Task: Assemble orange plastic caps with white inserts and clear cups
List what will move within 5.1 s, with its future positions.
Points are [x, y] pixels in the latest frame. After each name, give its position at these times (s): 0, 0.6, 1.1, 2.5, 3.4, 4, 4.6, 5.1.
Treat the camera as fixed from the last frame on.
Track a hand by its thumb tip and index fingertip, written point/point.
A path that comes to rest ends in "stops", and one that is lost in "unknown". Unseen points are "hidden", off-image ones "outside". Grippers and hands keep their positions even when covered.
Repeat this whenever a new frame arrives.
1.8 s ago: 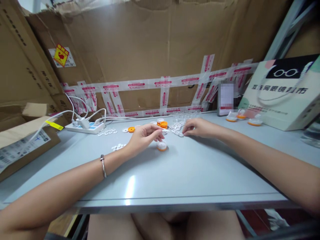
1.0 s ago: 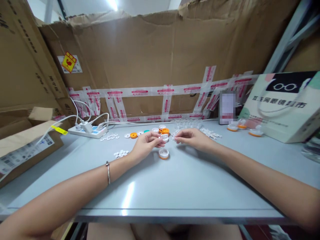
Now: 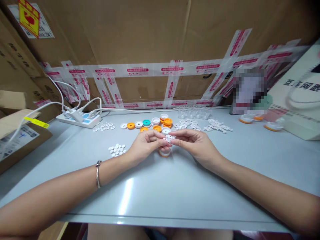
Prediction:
orange cap with white ring: [165, 151] [165, 151] [166, 151] [169, 152] [170, 153] [171, 154] [169, 142] [168, 141]
round white insert: [167, 140] [166, 148] [165, 149] [169, 152] [170, 153] [171, 154] [168, 142] [169, 140]
small white plastic clip: [171, 138] [170, 142] [166, 144] [169, 148] [170, 149] [171, 150] [165, 136] [168, 134]
left hand: [170, 141]/[165, 140] [167, 160]/[166, 144] [170, 160]/[164, 151] [171, 162]/[171, 154] [173, 159]/[171, 153] [173, 161]/[172, 155] [170, 151]/[171, 143] [171, 149]/[172, 141]
right hand: [170, 142]/[169, 135] [171, 145]/[167, 140] [167, 148]/[166, 145] [170, 152]/[169, 146] [170, 154]/[170, 150] [172, 157]/[175, 155] [172, 153]/[169, 139] [172, 148]/[173, 139]

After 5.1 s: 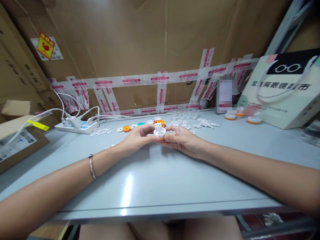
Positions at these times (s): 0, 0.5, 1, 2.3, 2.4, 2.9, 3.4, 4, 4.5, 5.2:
clear plastic cup: hidden hidden hidden [161, 120] [162, 120] [161, 129] stops
right hand: [162, 136]/[164, 131] [164, 133]/[160, 128] [166, 131]/[156, 132] [161, 116]/[158, 112] [160, 118]/[157, 115] [160, 127]/[155, 125] [160, 128]/[155, 126] [158, 128]/[160, 126] [159, 123]/[163, 127] [158, 127]/[163, 125]

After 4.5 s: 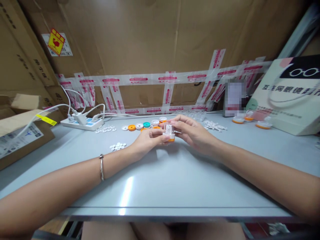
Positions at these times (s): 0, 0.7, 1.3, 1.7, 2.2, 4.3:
orange cap with white ring: [169, 138] [168, 137] [165, 135] [164, 135] [162, 135] [249, 124]
clear plastic cup: [169, 129] [168, 130] [169, 130] [168, 131] [167, 131] [251, 118]
left hand: [172, 137]/[173, 137] [174, 137]/[173, 136] [174, 141]/[165, 135] [173, 139]/[165, 134] [173, 141]/[163, 134] [169, 136]/[168, 137]
right hand: [169, 123]/[172, 127] [167, 127]/[171, 125] [163, 134]/[166, 121] [165, 130]/[165, 126] [163, 133]/[166, 131] [230, 102]/[235, 98]

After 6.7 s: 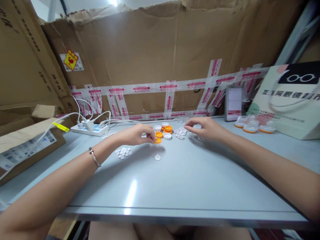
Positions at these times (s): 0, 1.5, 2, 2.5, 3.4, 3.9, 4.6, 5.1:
orange plastic cap: [157, 141] [156, 160] [163, 142] [162, 142] [162, 142] [161, 142] [165, 140] [165, 140]
white disc with stem: [158, 157] hidden hidden hidden hidden [161, 141] [165, 138] [165, 138]
left hand: [153, 141]/[154, 143] [133, 135]/[132, 135] [110, 140]/[112, 140] [111, 144]/[113, 144] [113, 142]/[114, 142] [161, 135]/[159, 135] [164, 136]/[163, 136] [161, 135]/[163, 139]
right hand: [185, 128]/[185, 130] [156, 160]/[157, 163] [162, 140]/[165, 140] [160, 144]/[159, 140] [160, 146]/[159, 140] [162, 144]/[157, 139] [164, 141]/[158, 135] [165, 140]/[160, 136]

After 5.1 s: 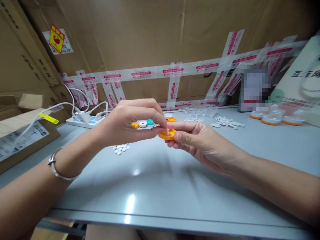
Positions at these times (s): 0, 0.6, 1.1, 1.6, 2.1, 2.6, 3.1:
orange plastic cap: [167, 134] [170, 123] [174, 121] [177, 127] [176, 127] [176, 127] [175, 124]
white disc with stem: [167, 131] [171, 119] [173, 118] [174, 119] [174, 121] [174, 122] [175, 119]
left hand: [162, 128]/[166, 133] [168, 128]/[171, 124] [170, 126]/[173, 122] [171, 130]/[179, 128] [170, 132]/[177, 128] [167, 132]/[173, 130] [169, 129]/[176, 125]
right hand: [168, 134]/[161, 128] [176, 119]/[164, 118] [178, 114]/[171, 117] [176, 122]/[172, 121] [176, 122]/[173, 120] [175, 122]/[170, 118] [176, 119]/[171, 116]

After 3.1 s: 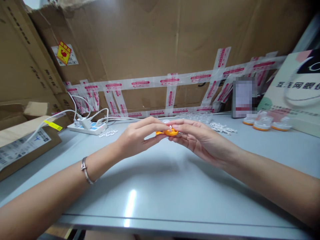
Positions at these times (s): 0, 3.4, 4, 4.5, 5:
orange plastic cap: [171, 132] [161, 145] [159, 149] [159, 154] [159, 159]
white disc with stem: [170, 127] hidden hidden [159, 154] [159, 159]
left hand: [166, 136]/[172, 133] [100, 86]/[119, 61] [159, 150]/[157, 147] [129, 140]/[130, 140] [121, 155]/[123, 154]
right hand: [172, 128]/[168, 124] [159, 142]/[159, 141] [157, 152]/[155, 143] [157, 158]/[155, 149] [159, 168]/[156, 156]

